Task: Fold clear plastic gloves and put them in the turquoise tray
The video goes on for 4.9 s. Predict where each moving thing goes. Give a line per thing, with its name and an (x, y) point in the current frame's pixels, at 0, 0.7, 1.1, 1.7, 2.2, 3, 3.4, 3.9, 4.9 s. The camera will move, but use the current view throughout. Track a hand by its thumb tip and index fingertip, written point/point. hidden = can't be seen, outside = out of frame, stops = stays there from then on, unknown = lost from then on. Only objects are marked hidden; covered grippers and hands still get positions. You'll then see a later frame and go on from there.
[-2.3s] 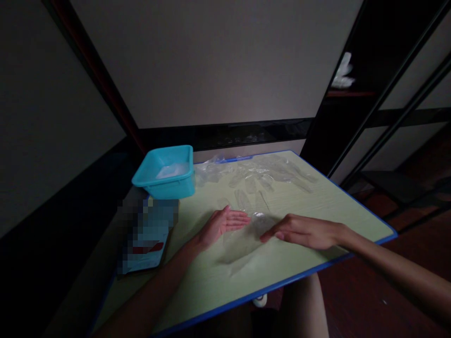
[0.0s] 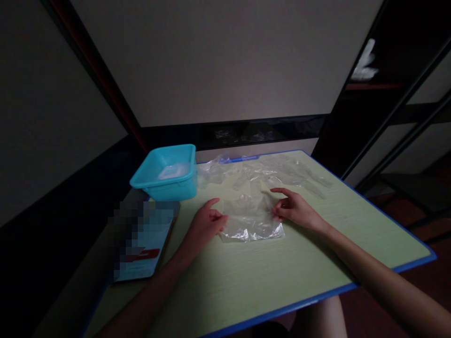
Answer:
clear plastic glove: (250, 221) (253, 220) (252, 220) (248, 222) (247, 223) (247, 223) (249, 223) (247, 230) (249, 241)
left hand: (229, 217)/(222, 200) (231, 230)/(222, 208) (228, 234)/(218, 212) (225, 241)/(216, 211) (244, 260)/(243, 224) (246, 271)/(240, 233) (244, 269)/(243, 233) (238, 257)/(242, 235) (248, 275)/(243, 236)
right hand: (272, 211)/(269, 193) (281, 224)/(280, 199) (281, 229)/(282, 208) (282, 230)/(281, 212) (260, 265)/(254, 223) (268, 272)/(257, 229) (284, 258)/(270, 235) (277, 296)/(258, 275) (295, 301)/(274, 282)

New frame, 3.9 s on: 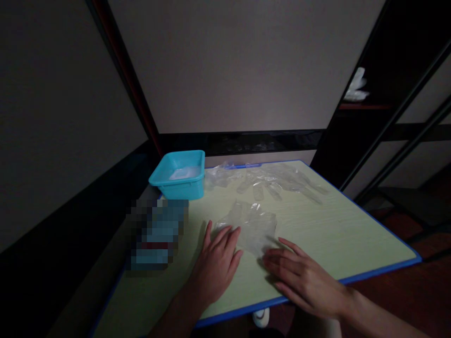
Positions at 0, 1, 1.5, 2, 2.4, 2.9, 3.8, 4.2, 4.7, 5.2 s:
clear plastic glove: (250, 227) (252, 238) (252, 237) (252, 236) (251, 234) (248, 232) (242, 230) (245, 231) (254, 236) (250, 241)
left hand: (241, 250)/(245, 232) (249, 269)/(246, 233) (250, 271)/(247, 235) (251, 261)/(253, 234) (253, 265)/(258, 238) (252, 266)/(260, 240) (253, 266)/(257, 246) (252, 266)/(259, 240) (252, 263)/(254, 232) (244, 255)/(233, 223)
right hand: (276, 285)/(259, 267) (292, 290)/(273, 273) (290, 281)/(274, 264) (292, 281)/(275, 263) (293, 275)/(276, 257) (284, 250)/(270, 244) (246, 254)/(243, 220) (259, 253)/(254, 222) (294, 226)/(287, 221) (249, 242)/(238, 212)

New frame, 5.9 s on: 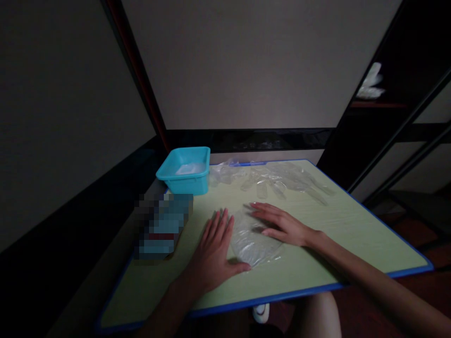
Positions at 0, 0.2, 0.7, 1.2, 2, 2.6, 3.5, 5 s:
clear plastic glove: (252, 237) (250, 236) (252, 235) (258, 236) (258, 230) (255, 227) (252, 236) (256, 244)
left hand: (245, 268)/(235, 221) (241, 274)/(246, 246) (236, 273)/(251, 254) (227, 259)/(244, 244) (223, 251)/(235, 241) (225, 248)/(232, 235) (216, 212)/(220, 217) (223, 225)/(230, 226)
right hand: (262, 237)/(251, 217) (279, 251)/(269, 242) (262, 280)/(265, 282) (273, 280)/(278, 285) (283, 264)/(288, 275) (284, 252)/(273, 254) (289, 234)/(291, 243) (275, 247)/(259, 209)

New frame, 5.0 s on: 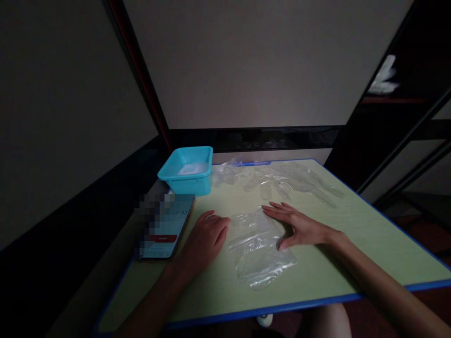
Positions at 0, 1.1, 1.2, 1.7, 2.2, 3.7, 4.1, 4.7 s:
clear plastic glove: (259, 248) (259, 247) (260, 247) (258, 245) (259, 246) (252, 224) stops
left hand: (225, 228)/(232, 228) (230, 245)/(231, 224) (231, 245)/(236, 230) (238, 257)/(249, 251) (238, 255)/(248, 252) (222, 232)/(227, 212) (226, 227)/(221, 202) (227, 233)/(221, 204)
right hand: (279, 251)/(262, 210) (279, 247)/(264, 217) (287, 254)/(273, 235) (304, 271)/(300, 272) (300, 270)/(303, 272) (274, 223)/(271, 224) (273, 218)/(268, 206) (271, 216)/(269, 205)

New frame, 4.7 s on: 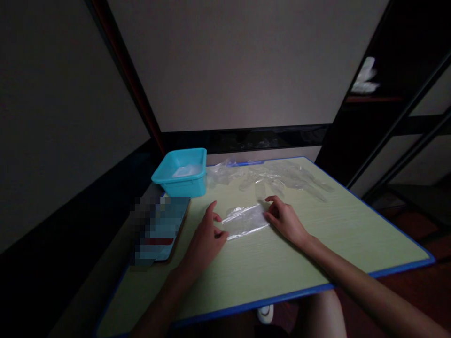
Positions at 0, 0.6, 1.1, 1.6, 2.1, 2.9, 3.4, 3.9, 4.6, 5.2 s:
clear plastic glove: (245, 222) (242, 223) (247, 221) (246, 222) (243, 223) (250, 233) (250, 233) (251, 234) (252, 224) (247, 220)
left hand: (224, 232)/(217, 204) (224, 228)/(223, 206) (261, 221)/(249, 205) (248, 233)/(234, 213) (245, 238)/(228, 215) (217, 226)/(216, 206) (248, 258)/(249, 232) (251, 265)/(250, 237) (243, 233)/(248, 241) (237, 230)/(228, 208)
right hand: (266, 213)/(264, 202) (254, 232)/(250, 207) (259, 226)/(249, 208) unknown

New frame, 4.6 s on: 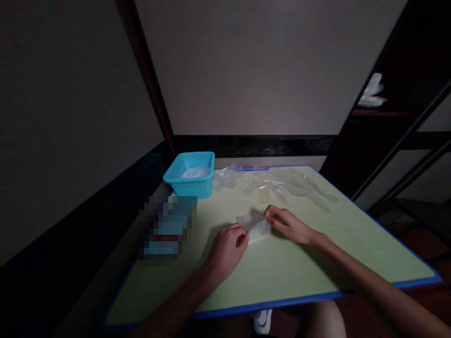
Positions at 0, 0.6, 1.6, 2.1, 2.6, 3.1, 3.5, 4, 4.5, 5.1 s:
clear plastic glove: (256, 227) (251, 224) (249, 227) (250, 229) (248, 227) (250, 225) (249, 223) (251, 230) (249, 226) (246, 194)
left hand: (246, 236)/(251, 244) (241, 233)/(233, 211) (242, 238)/(250, 222) (251, 249)/(251, 225) (246, 247)/(251, 227) (247, 250)/(244, 218) (246, 249)/(245, 221) (243, 231)/(242, 236) (246, 233)/(241, 234) (213, 204)/(217, 187)
right hand: (267, 218)/(268, 223) (256, 215)/(256, 204) (252, 241)/(243, 216) (252, 242)/(244, 218) (252, 246)/(245, 217) (261, 234)/(256, 234) (260, 228)/(254, 228) (258, 221)/(257, 214) (254, 228)/(250, 219) (249, 193)/(246, 189)

